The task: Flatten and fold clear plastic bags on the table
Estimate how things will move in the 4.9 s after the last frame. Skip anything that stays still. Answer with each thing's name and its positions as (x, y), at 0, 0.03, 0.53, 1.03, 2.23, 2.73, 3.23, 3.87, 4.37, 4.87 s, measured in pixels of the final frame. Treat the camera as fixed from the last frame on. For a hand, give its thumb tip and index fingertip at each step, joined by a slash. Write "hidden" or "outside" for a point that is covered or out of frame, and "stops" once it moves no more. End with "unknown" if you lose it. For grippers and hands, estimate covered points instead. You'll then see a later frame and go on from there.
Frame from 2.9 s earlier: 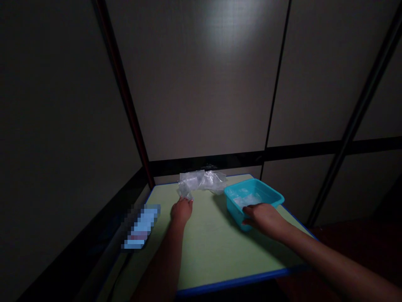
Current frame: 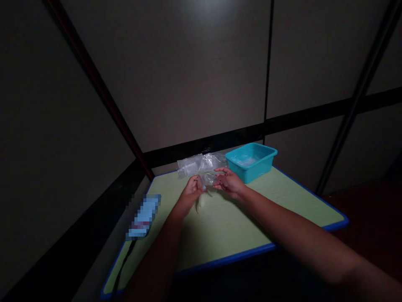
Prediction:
clear plastic bag: (206, 181) (206, 181) (203, 186) (200, 185) (200, 198) (206, 198) (203, 202) (204, 205) (203, 206) (199, 205)
left hand: (205, 187)/(203, 177) (207, 189)/(203, 177) (202, 183)/(209, 188) (203, 186)/(199, 187) (189, 180)/(191, 187) (181, 177)/(195, 184) (194, 187)/(194, 184) (188, 186)/(195, 185) (191, 187)/(195, 186) (185, 181)/(184, 176)
right hand: (215, 177)/(216, 170) (215, 177)/(216, 170) (218, 167)/(215, 163) (205, 182)/(204, 189) (208, 184)/(211, 189) (209, 177)/(212, 187) (213, 172)/(213, 181) (204, 191)/(202, 195) (206, 196)/(203, 195) (210, 194)/(209, 185)

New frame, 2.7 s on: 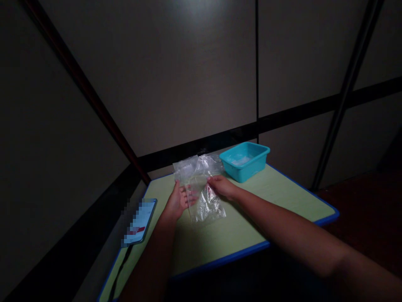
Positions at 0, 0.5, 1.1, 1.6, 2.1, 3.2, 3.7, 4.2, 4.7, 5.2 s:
clear plastic bag: (202, 200) (200, 204) (200, 207) (199, 208) (196, 207) (195, 206) stops
left hand: (177, 180)/(191, 186) (190, 189)/(190, 186) (184, 188)/(191, 187) (187, 189)/(191, 188) (181, 184)/(180, 179) (208, 203)/(199, 187) (209, 205)/(201, 190) (208, 211)/(203, 191) (203, 197)/(188, 190) (193, 194)/(189, 187)
right hand: (205, 178)/(207, 188) (208, 173)/(208, 183) (199, 193)/(198, 197) (202, 197)/(199, 197) (206, 195)/(205, 187) (204, 188)/(203, 185) (202, 197)/(200, 199) (207, 175)/(212, 194) (201, 196)/(201, 192) (206, 206)/(205, 189)

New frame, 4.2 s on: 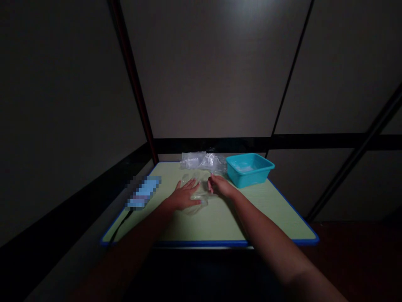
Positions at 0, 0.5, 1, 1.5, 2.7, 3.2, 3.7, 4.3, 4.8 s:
left hand: (202, 202)/(202, 185) (201, 190)/(189, 180) (192, 185)/(191, 178) (189, 186)/(187, 180) (192, 189)/(193, 182) (193, 186)/(185, 179) (197, 185)/(198, 177) (202, 185)/(205, 179) (193, 181)/(188, 175)
right hand: (210, 172)/(210, 189) (200, 188)/(200, 185) (201, 198)/(204, 184) (189, 220)/(184, 205) (203, 209)/(202, 185) (195, 201)/(199, 183) (197, 193)/(202, 180) (193, 201)/(193, 188) (196, 198)/(199, 183)

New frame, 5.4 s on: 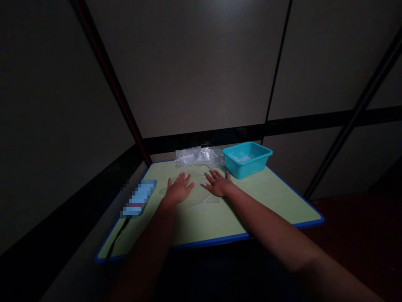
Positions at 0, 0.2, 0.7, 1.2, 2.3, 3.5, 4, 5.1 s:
left hand: (193, 183)/(190, 175) (191, 178)/(187, 169) (198, 185)/(198, 179) (180, 195)/(178, 182) (166, 220)/(173, 213) (168, 203)/(170, 197) (173, 193)/(171, 187) (184, 193)/(179, 191)
right hand: (202, 183)/(206, 173) (201, 182)/(203, 169) (195, 196)/(199, 176) (196, 191)/(199, 176) (197, 185)/(199, 178) (197, 195)/(196, 186) (200, 194)/(201, 195) (201, 196)/(205, 197)

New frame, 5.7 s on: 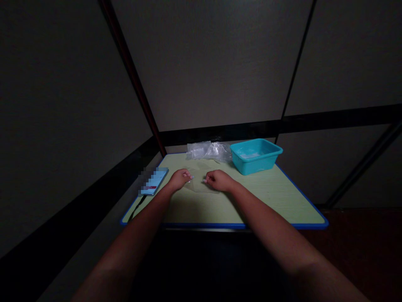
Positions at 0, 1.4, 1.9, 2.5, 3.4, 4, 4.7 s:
left hand: (193, 177)/(190, 178) (182, 180)/(184, 173) (187, 201)/(191, 189) stops
right hand: (205, 182)/(208, 184) (200, 195)/(191, 190) (203, 187)/(197, 178) (200, 190)/(200, 176) (185, 180)/(189, 179) (189, 179)/(190, 179) (189, 176)/(190, 177)

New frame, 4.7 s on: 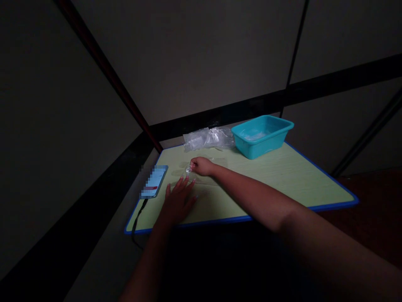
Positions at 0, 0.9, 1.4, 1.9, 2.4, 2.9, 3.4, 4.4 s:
left hand: (194, 197)/(195, 182) (196, 197)/(196, 183) (193, 196)/(193, 183) (186, 189)/(182, 183) (185, 190)/(186, 186) (187, 192)/(190, 184) (190, 194)/(191, 185) (193, 177)/(191, 168)
right hand: (191, 169)/(192, 170) (214, 186)/(217, 185) (202, 198)/(192, 183) (202, 203)/(192, 185) (203, 199)/(192, 182) (203, 205)/(191, 188) (204, 206)/(194, 184) (200, 203)/(192, 183)

